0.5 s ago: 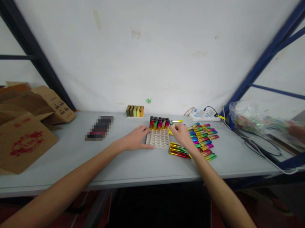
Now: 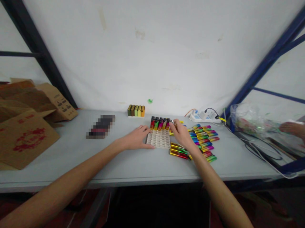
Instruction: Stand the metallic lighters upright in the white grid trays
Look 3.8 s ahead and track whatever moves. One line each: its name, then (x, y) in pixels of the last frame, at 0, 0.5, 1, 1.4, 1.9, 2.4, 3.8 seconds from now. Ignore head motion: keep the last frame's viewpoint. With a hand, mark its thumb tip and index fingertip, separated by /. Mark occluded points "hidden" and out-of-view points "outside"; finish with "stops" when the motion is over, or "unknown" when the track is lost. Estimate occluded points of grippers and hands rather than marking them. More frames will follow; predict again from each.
pink and gold metallic lighter: (172, 124) (168, 127) (165, 126) (164, 127) stops
red and gold metallic lighter: hidden hidden hidden hidden hidden (209, 134) (213, 142)
right hand: (170, 124)/(170, 127) (166, 127)/(165, 128) (164, 124)/(167, 129) (162, 125)/(165, 128) (161, 127)/(167, 130) (204, 126)/(203, 123) (210, 139)/(210, 138)

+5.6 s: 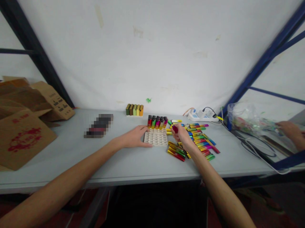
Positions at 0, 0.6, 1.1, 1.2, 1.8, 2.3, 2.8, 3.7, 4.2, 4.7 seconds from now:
red and gold metallic lighter: (174, 129) (169, 127) (166, 125) stops
blue and gold metallic lighter: hidden hidden hidden hidden (208, 139) (209, 139) (205, 121) (180, 120) (172, 124) (167, 124)
right hand: (172, 123)/(175, 133) (167, 124)/(168, 126) (166, 123)/(166, 125) (165, 124)/(166, 126) (201, 125)/(202, 128) (204, 138)/(207, 140) (201, 120)/(200, 120) (177, 116)/(175, 123) (169, 119)/(173, 130) (166, 120)/(166, 127)

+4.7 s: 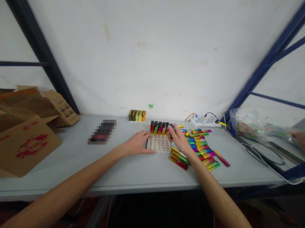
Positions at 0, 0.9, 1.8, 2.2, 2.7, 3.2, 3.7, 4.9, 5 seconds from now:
blue and gold metallic lighter: (170, 130) (152, 131) stops
blue and gold metallic lighter: hidden hidden (188, 138) (188, 126) (177, 129) (175, 131) (173, 133) (157, 133) (157, 132)
right hand: (168, 126)/(168, 133) (151, 130)/(153, 134) (185, 140)/(184, 139) (186, 127)/(185, 126) (174, 125)/(174, 132) unknown

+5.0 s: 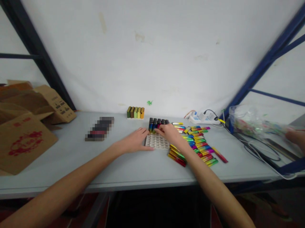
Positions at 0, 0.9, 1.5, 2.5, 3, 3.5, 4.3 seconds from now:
magenta and gold metallic lighter: hidden (179, 130) (175, 128) (176, 126) (175, 130) (170, 129) (159, 129)
right hand: (156, 129)/(161, 132) (179, 137)/(177, 133) (176, 131)/(177, 132) (173, 122)/(175, 131) (176, 123)/(176, 134) (169, 124)/(165, 130) (159, 126)/(161, 130)

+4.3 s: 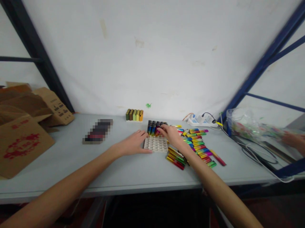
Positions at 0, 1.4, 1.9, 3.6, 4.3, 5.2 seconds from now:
rainbow gold metallic lighter: hidden (175, 130) (182, 121) (177, 109) (173, 126) hidden
right hand: (158, 129)/(159, 132) (177, 131)/(176, 130) (181, 121)/(180, 120) (176, 110)/(173, 112) (168, 126)/(172, 131) unknown

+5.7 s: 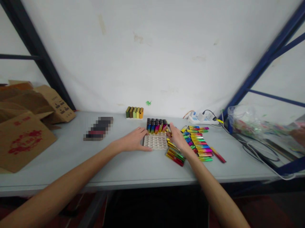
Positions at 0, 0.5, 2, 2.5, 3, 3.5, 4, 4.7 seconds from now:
rainbow gold metallic lighter: hidden (159, 144) (162, 129) stops
blue and gold metallic lighter: hidden hidden hidden hidden (174, 135) (175, 137) (176, 129) (175, 126)

